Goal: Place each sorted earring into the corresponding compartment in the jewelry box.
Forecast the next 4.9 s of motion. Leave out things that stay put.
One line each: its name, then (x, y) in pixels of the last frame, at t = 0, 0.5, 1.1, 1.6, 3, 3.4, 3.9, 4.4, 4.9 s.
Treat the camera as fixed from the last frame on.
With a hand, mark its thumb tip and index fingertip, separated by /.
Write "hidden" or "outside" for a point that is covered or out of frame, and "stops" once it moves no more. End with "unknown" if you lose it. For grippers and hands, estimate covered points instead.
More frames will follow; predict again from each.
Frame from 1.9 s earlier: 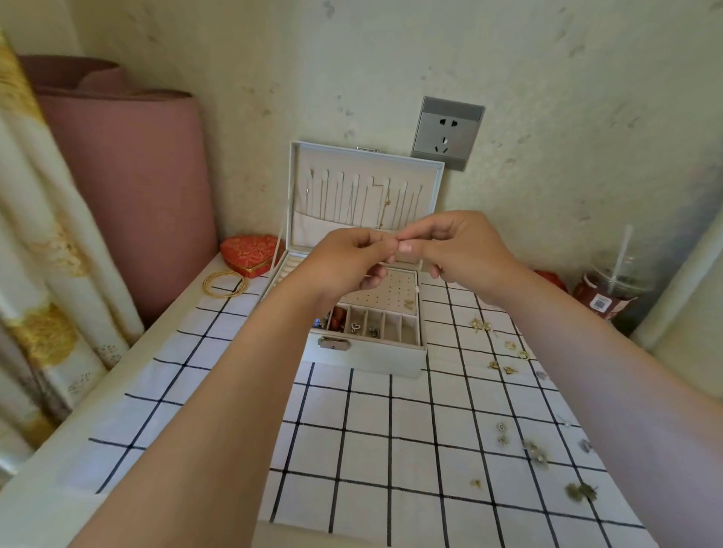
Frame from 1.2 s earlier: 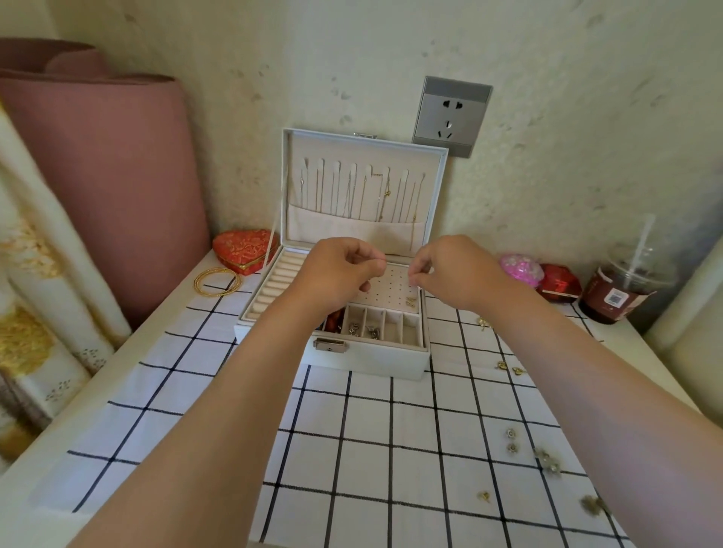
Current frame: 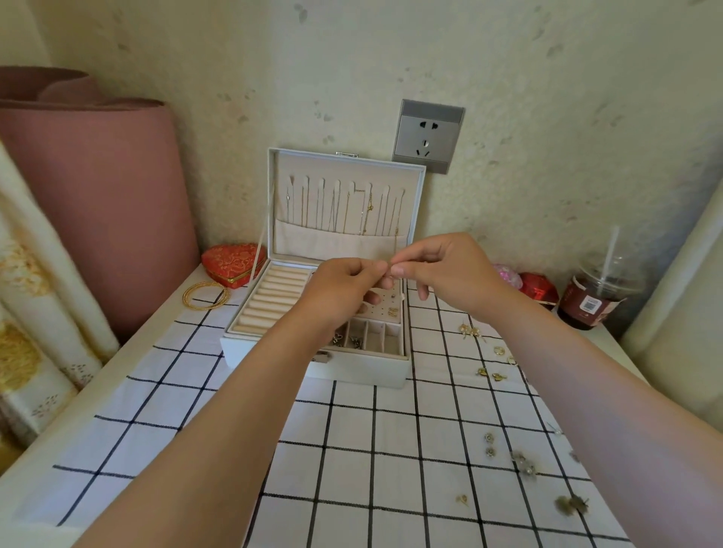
tiny stud earring: (389, 268) (393, 296) (395, 300) (395, 303) (390, 298) hidden hidden hidden hidden
gold pearl stud earring: (473, 332) hidden hidden hidden (486, 332) (484, 301) (403, 257) (318, 242) (335, 263)
gold pearl stud earring: (464, 330) hidden hidden hidden (478, 330) (457, 302) (379, 256) (306, 247) hidden
left hand: (383, 260)/(392, 274) (386, 312)/(384, 298) (386, 313)/(385, 298) (386, 313)/(384, 297) (465, 335)/(466, 329) (466, 294)/(466, 298) (388, 259)/(393, 253) (326, 245)/(320, 256) (306, 256)/(311, 265)
right hand: (396, 270)/(393, 264) (396, 292)/(389, 296) (399, 293)/(392, 298) (398, 297)/(391, 303) (480, 330)/(470, 332) (474, 298)/(468, 298) (401, 251)/(389, 261) (325, 246)/(324, 239) (338, 267)/(337, 260)

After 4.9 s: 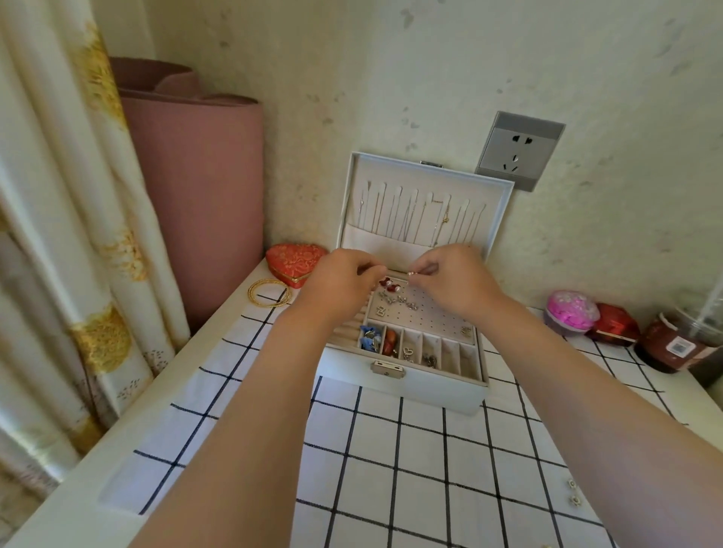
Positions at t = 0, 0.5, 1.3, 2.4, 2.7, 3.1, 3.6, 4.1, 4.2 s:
gold pearl stud earring: (411, 275) (405, 279) (402, 282) hidden hidden hidden hidden (417, 291) (417, 291)
gold pearl stud earring: hidden hidden (391, 266) (418, 281) (411, 284) stops
left hand: (383, 264)/(384, 273) (375, 260)/(382, 255) (385, 259)/(387, 260) (411, 293)/(411, 268) (406, 295)/(412, 268) (408, 297)/(412, 265) (528, 338)/(528, 313) (577, 417)/(574, 395) (576, 417)/(574, 402)
right hand: (408, 278)/(407, 270) (402, 281)/(402, 277) (405, 283)/(397, 277) (421, 285)/(418, 284) (416, 287)/(414, 293) (418, 289)/(409, 286) (565, 333)/(553, 325) (584, 413)/(570, 397) (581, 415)/(566, 411)

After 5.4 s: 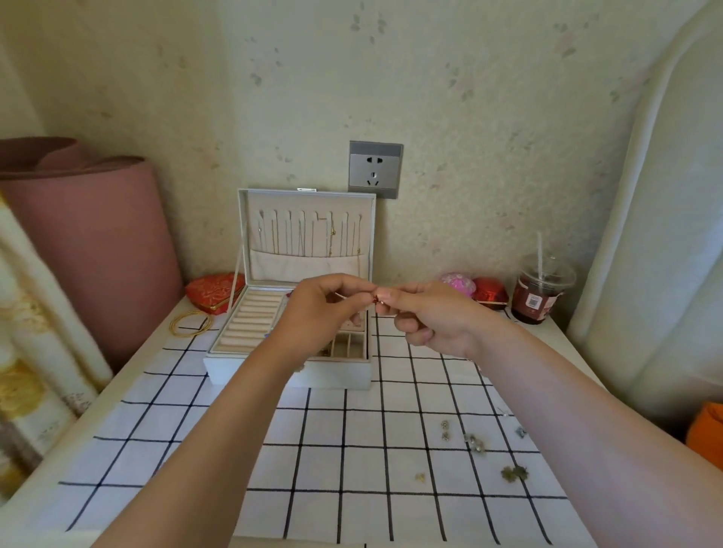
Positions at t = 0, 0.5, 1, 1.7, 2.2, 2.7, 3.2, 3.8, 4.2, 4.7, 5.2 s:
red and gold stud earring: (377, 301) (311, 263) (295, 262) (326, 286) (328, 287) (322, 291) (321, 295) hidden hidden hidden hidden
red and gold stud earring: hidden hidden hidden hidden hidden hidden (305, 277) (322, 262) (335, 284) (330, 295) (330, 295)
left hand: (369, 297)/(375, 288) (306, 265)/(309, 261) (293, 259)/(299, 264) (306, 274)/(302, 277) (304, 269)/(299, 274) (296, 268)/(301, 276) (301, 269)/(303, 271) (317, 262)/(321, 262) (316, 278)/(324, 279) (321, 300)/(326, 295) (321, 300)/(325, 287)
right hand: (377, 296)/(369, 302) (313, 259)/(313, 252) (301, 268)/(299, 259) (330, 287)/(328, 287) (332, 286)/(329, 286) (329, 288)/(326, 296) (324, 293)/(319, 296) (323, 269)/(323, 257) (334, 286)/(331, 284) (334, 292)/(332, 297) (340, 294)/(329, 295)

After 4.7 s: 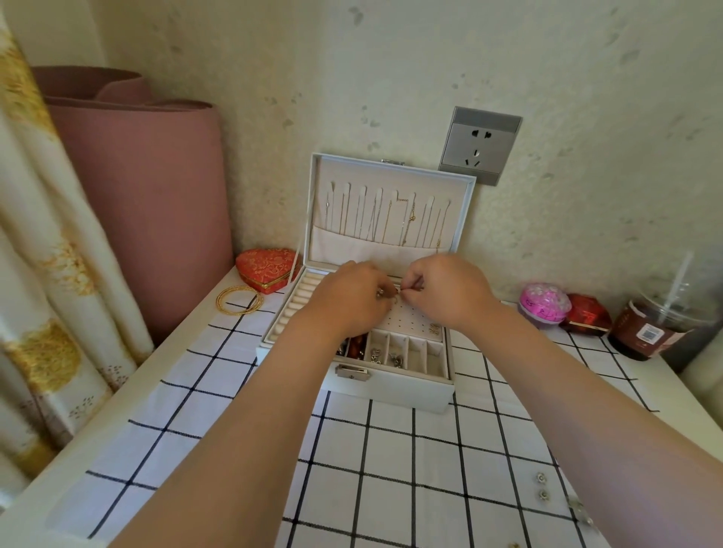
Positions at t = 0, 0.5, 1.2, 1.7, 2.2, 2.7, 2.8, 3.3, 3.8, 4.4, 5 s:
gold hoop earring: hidden hidden (576, 394) (567, 396) (558, 397) (462, 355) (436, 355) (421, 336) (410, 351) (414, 357) (417, 362)
gold hoop earring: hidden hidden (570, 389) (553, 390) (540, 390) (434, 328) (408, 323) (415, 332) (407, 350) (411, 355) (415, 359)
left hand: (393, 296)/(396, 291) (393, 297)/(396, 281) (562, 378)/(566, 363) (538, 381)/(545, 386) (542, 398)/(543, 398) (434, 326)/(436, 324) (407, 323)/(409, 318) (419, 329)/(417, 324) (417, 361)/(409, 344) (521, 371)/(517, 339) (591, 425)/(593, 409)
right hand: (406, 289)/(403, 294) (415, 292)/(401, 291) (606, 383)/(580, 373) (566, 388)/(558, 387) (559, 395)/(551, 391) (456, 354)/(461, 350) (432, 355)/(434, 348) (421, 323)/(410, 323) (413, 347)/(407, 352) (560, 364)/(547, 355) (601, 421)/(587, 418)

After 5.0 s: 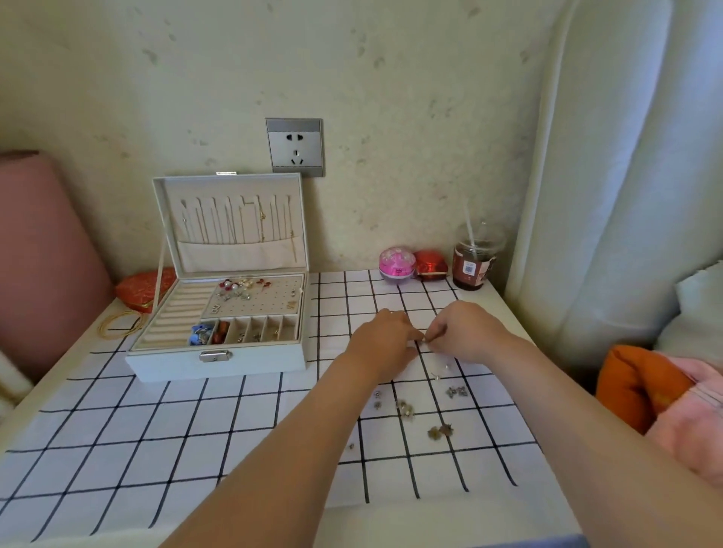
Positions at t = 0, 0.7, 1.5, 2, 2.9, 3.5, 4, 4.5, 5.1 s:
pale crystal stud earring: (426, 340) (411, 348) (356, 309) (278, 273) (231, 271) (245, 287) (243, 288) hidden hidden
pale crystal stud earring: hidden (406, 350) (349, 307) (268, 273) hidden hidden hidden (217, 265) (231, 261)
left hand: (418, 346)/(425, 335) (409, 353)/(407, 346) (348, 306)/(351, 307) (273, 275)/(275, 265) (215, 267)/(213, 267) (223, 268)/(220, 269) (224, 267)/(222, 269) (219, 262)/(222, 261) (228, 259)/(236, 260)
right hand: (430, 342)/(422, 343) (409, 342)/(408, 348) (360, 306)/(357, 307) (284, 280)/(285, 275) (242, 272)/(238, 271) (255, 283)/(253, 284) (252, 284)/(250, 287) (249, 268)/(240, 256) (236, 268)/(235, 258)

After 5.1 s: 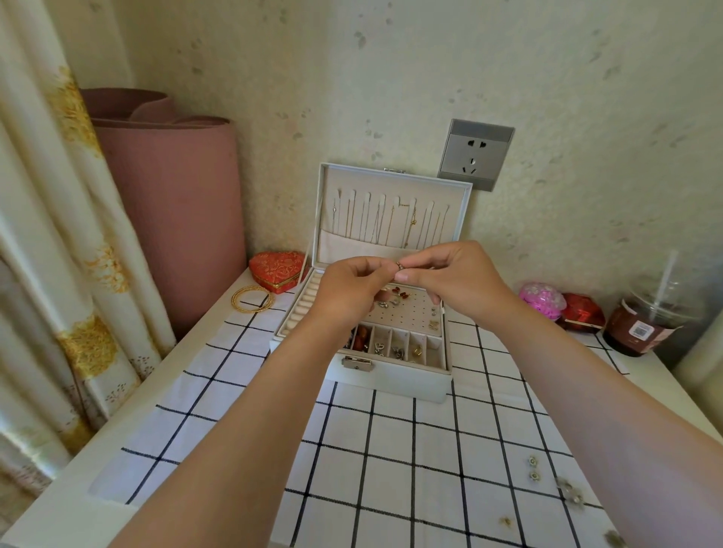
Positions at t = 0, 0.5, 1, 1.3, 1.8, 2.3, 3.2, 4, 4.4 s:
pale crystal stud earring: (400, 268) (404, 299) (402, 301) hidden hidden hidden hidden hidden hidden
round silver stud earring: (532, 461) (532, 461) (532, 461) (532, 461) (532, 461) (525, 456) (520, 350) (407, 257) (423, 267)
round silver stud earring: (534, 476) (534, 476) (534, 476) (534, 476) (534, 476) (534, 476) (512, 356) hidden hidden
left hand: (394, 264)/(396, 266) (394, 306)/(400, 291) (394, 308)/(399, 290) (397, 307)/(402, 286) (512, 388)/(515, 389) (518, 478)/(520, 465) (521, 360)/(522, 355) (410, 258)/(410, 260) (395, 269)/(400, 263)
right hand: (399, 276)/(398, 264) (403, 301)/(403, 299) (406, 301)/(401, 306) (415, 293)/(408, 299) (533, 412)/(521, 408) (531, 462)/(524, 456) (512, 359)/(523, 355) (412, 263)/(409, 253) (424, 272)/(423, 265)

